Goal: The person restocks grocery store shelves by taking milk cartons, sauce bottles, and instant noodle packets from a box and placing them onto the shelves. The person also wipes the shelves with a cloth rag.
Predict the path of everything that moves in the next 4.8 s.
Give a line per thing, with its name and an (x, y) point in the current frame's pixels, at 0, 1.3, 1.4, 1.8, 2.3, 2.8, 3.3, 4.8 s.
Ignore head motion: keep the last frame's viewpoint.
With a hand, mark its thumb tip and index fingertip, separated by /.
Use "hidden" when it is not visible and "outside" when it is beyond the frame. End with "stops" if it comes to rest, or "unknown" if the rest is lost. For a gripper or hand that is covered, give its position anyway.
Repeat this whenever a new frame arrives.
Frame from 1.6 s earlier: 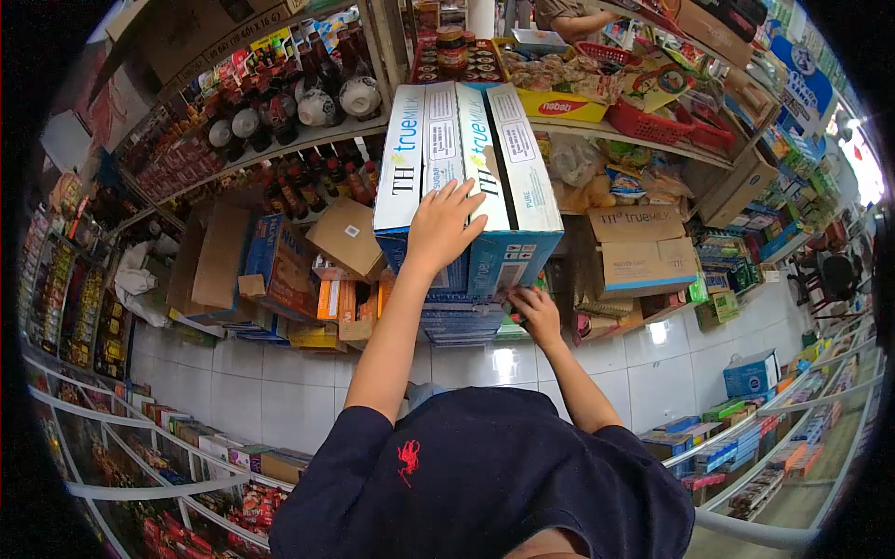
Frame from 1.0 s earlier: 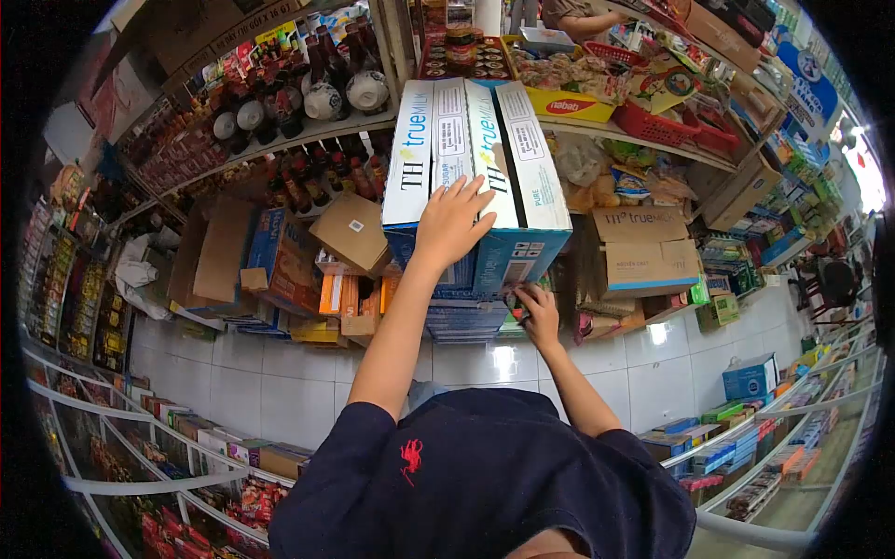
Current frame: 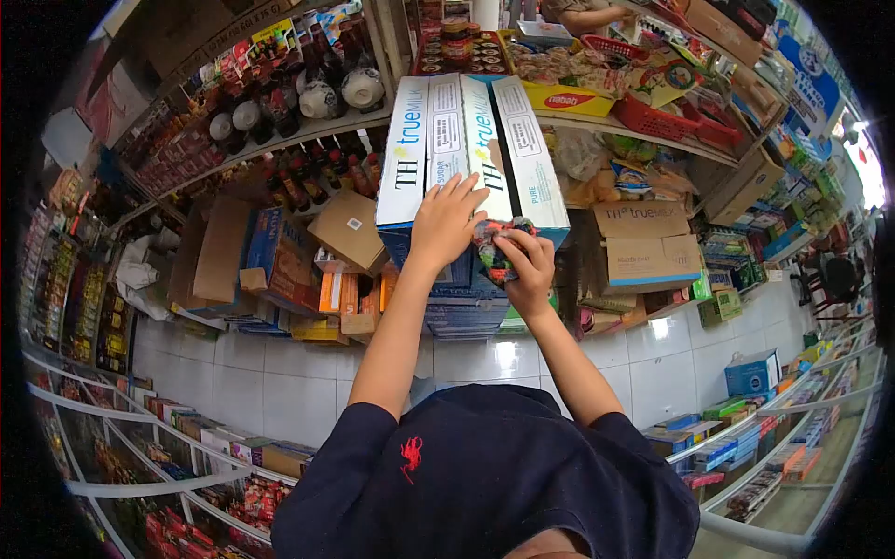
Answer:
multicolored cloth rag: (496, 247) (523, 247) (501, 275) (554, 211) (548, 197) (555, 142) (534, 160) (533, 161)
left hand: (483, 214)/(483, 190) (485, 215)/(485, 190) (484, 215)/(485, 190) (485, 215)/(484, 192) (487, 215)/(488, 191) (538, 186)/(510, 175) (492, 168)/(502, 166) (480, 163)/(513, 171)
right hand: (510, 263)/(498, 242) (532, 258)/(531, 239) (511, 282)/(505, 267) (562, 215)/(565, 183) (555, 196)/(541, 167) (572, 155)/(553, 136) (541, 172)/(526, 150) (539, 173)/(532, 151)

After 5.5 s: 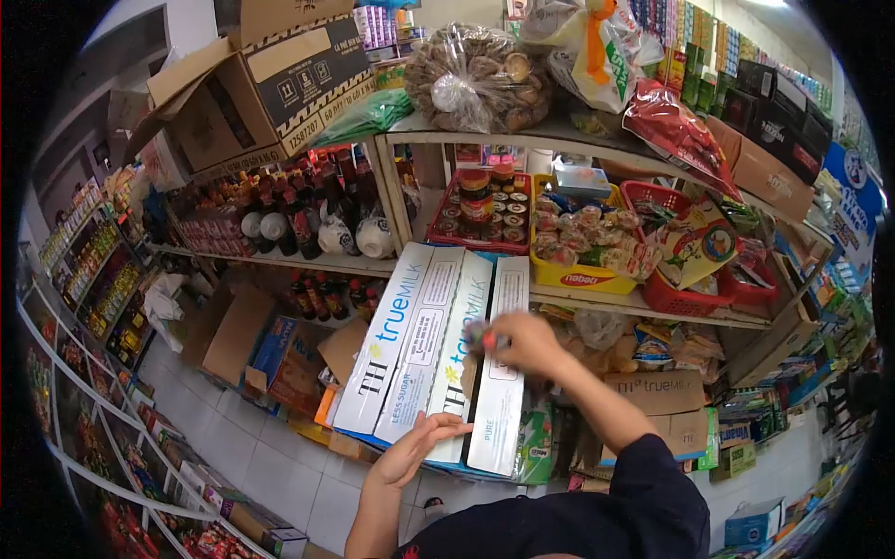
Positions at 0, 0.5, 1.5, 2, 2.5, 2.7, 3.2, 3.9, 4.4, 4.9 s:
multicolored cloth rag: (482, 340) (505, 273) (487, 386) (517, 304) (518, 275) (513, 305) (524, 287) (520, 312) (496, 401) (527, 279)
left hand: (427, 415)/(462, 423) (427, 410)/(455, 424) (425, 411)/(446, 427) stops
right hand: (494, 352)/(492, 337) (500, 278)/(505, 261) (491, 393)/(484, 368) (505, 298)/(513, 282) (504, 253)/(513, 243) (500, 292)/(505, 278) (511, 266)/(518, 253) (514, 320)/(518, 304) (502, 414)/(499, 395) (509, 270)/(517, 253)

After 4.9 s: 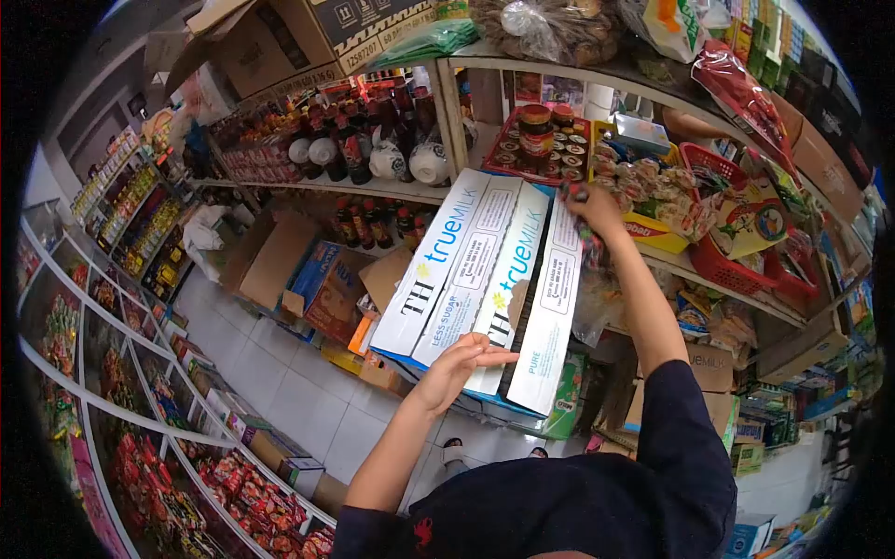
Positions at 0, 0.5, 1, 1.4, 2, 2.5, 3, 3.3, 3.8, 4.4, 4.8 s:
multicolored cloth rag: (583, 217) (540, 353) (468, 383) (412, 355) (416, 355) (487, 361) (485, 351) (497, 311) (534, 186) (503, 272) (479, 375)
left hand: (479, 344)/(488, 350) (516, 360)/(516, 369) (498, 396)/(446, 339) (412, 367)/(383, 336) (415, 369)/(394, 331) (472, 373)/(484, 328) (482, 368)/(487, 342) (499, 312)/(504, 288) (535, 186)/(535, 169) (506, 271)/(512, 252) (474, 392)/(481, 375)
right hand: (567, 204)/(575, 190) (544, 370)/(541, 341) (478, 405)/(461, 357) (507, 386)/(508, 309) (503, 391)/(509, 299) (505, 381)/(529, 289) (501, 383)/(533, 284) (498, 385)/(533, 283) (497, 384)/(531, 283) (499, 383)/(534, 285) (511, 361)/(522, 298)

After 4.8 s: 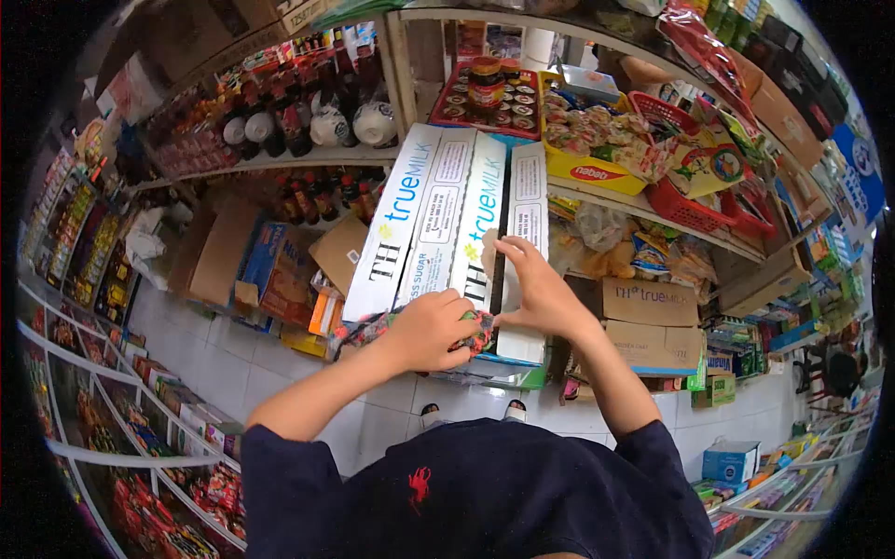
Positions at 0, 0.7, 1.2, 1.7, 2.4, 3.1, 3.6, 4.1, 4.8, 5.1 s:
multicolored cloth rag: (468, 333) (465, 351) (562, 359) (612, 323) (550, 285) (553, 196) (548, 176) (534, 231) (528, 262) (524, 243)
left hand: (466, 351)/(471, 331) (448, 360)/(468, 333) (544, 372)/(553, 329) (605, 337)/(589, 316) (549, 314)/(529, 287) (523, 322)/(511, 300) (522, 310)/(518, 298) (518, 301)/(518, 298) (609, 403)/(654, 415) (685, 416)/(710, 448)
right hand: (497, 313)/(503, 245) (828, 462)/(785, 460) (837, 417)/(797, 434) (616, 381)/(627, 330) (547, 301)/(552, 270) (553, 207)/(558, 184) (547, 187)/(553, 167) (529, 234)/(532, 226) (538, 284)/(531, 262) (535, 259)/(525, 240)

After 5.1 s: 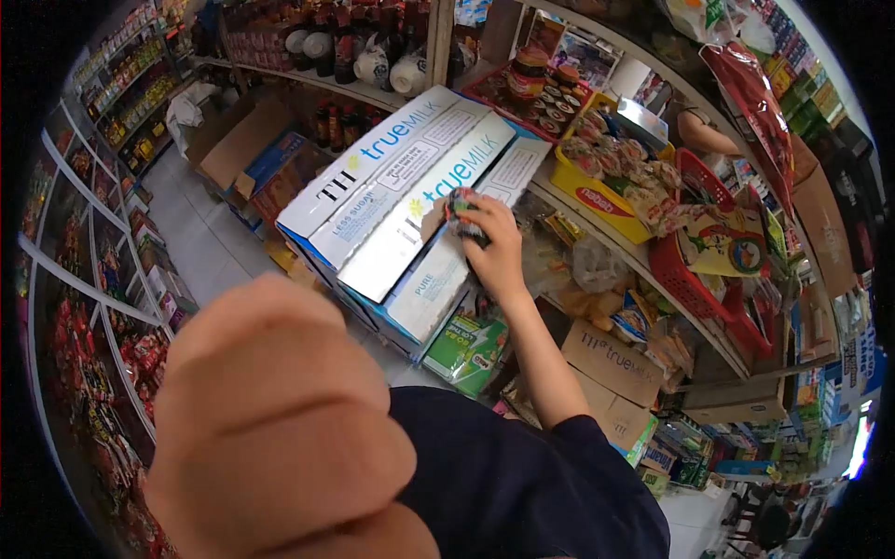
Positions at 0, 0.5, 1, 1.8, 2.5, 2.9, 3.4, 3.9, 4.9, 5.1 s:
multicolored cloth rag: (464, 217) (495, 178) (517, 150) (433, 319) (235, 342) (158, 331) (160, 266) (176, 154) (250, 137) (255, 129)
left hand: (397, 439)/(357, 499) (568, 355)/(463, 331) (420, 324)/(410, 315) (421, 327)/(410, 313) (282, 375)/(289, 350) (150, 353)/(152, 350) (145, 269)/(143, 270) (179, 157)/(171, 143) (200, 143)/(204, 126) (247, 134)/(249, 109)
right hand: (471, 238)/(465, 213) (444, 256)/(438, 234) (515, 152)/(511, 141) (435, 318)/(439, 307) (204, 358)/(212, 339) (171, 303)/(172, 297) (188, 269)/(190, 264) (182, 163)/(182, 161) (256, 131)/(264, 119) (256, 137)/(271, 127)

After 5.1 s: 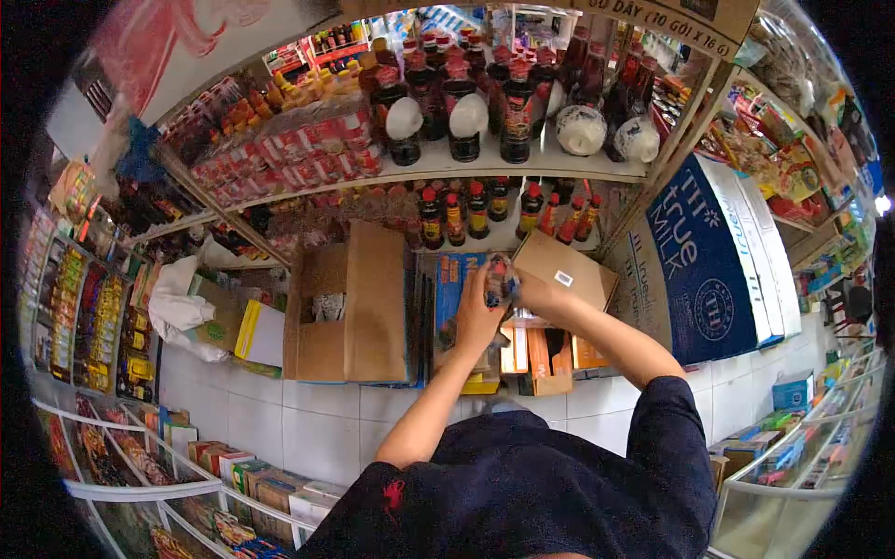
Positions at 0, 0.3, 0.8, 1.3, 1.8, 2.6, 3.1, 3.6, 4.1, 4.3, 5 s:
multicolored cloth rag: (501, 284) (479, 306) (464, 326) (464, 326) (449, 336) (384, 322) (390, 307) (424, 311) (434, 319) (424, 307) (418, 290)
dark sauce bottle with red cap and red-yellow label: (548, 217) (548, 217) (549, 220) (567, 223) (583, 243) (454, 288) (443, 294) (460, 342) (465, 358) (452, 311) (460, 328)
left hand: (509, 298)/(481, 260) (480, 318)/(483, 291) (470, 336)/(466, 311) (468, 340)/(460, 316) (431, 327)/(422, 320) (373, 310)/(371, 302) (377, 283)/(384, 277) (418, 303)/(432, 285) (443, 276)/(443, 270) (424, 248)/(425, 243) (432, 221)/(436, 236)
right hand: (502, 292)/(497, 266) (552, 240)/(547, 232) (549, 205)/(552, 190) (552, 199)/(556, 194) (585, 245)/(598, 233) (449, 280)/(461, 265) (434, 298)/(446, 278) (427, 319)/(436, 292) (437, 312)/(437, 312) (452, 350)/(460, 321) (483, 364)/(457, 340)

